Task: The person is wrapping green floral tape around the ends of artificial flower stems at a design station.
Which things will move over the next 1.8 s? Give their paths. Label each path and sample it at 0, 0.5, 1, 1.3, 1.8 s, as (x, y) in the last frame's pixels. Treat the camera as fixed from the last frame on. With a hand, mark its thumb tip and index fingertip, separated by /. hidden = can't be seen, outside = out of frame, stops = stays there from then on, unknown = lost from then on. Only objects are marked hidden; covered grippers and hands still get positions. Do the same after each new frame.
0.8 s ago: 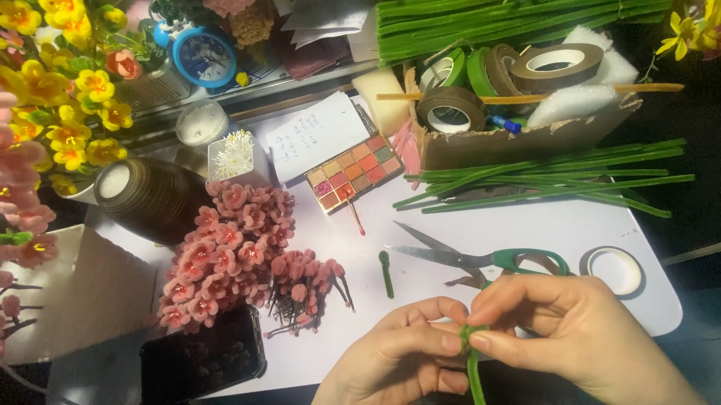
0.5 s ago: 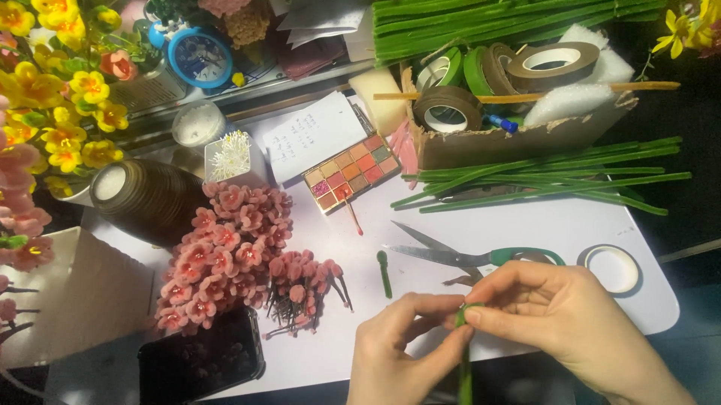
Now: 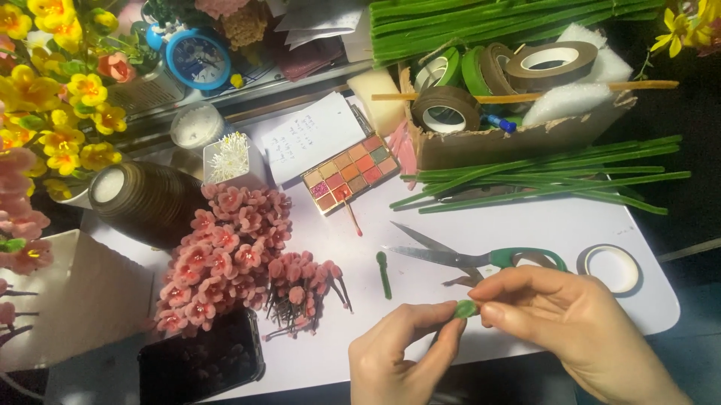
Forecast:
green pipe cleaner stem: (464, 311) (475, 331) (474, 334) (484, 345) (478, 356)
left hand: (459, 320)/(453, 313) (478, 345)/(473, 331) (478, 348)/(469, 329) (477, 359)/(479, 349) (471, 362)/(468, 357)
right hand: (486, 313)/(472, 297) (488, 326)/(483, 314) (486, 341)/(483, 328) (498, 347)/(488, 340) (489, 353)/(481, 349)

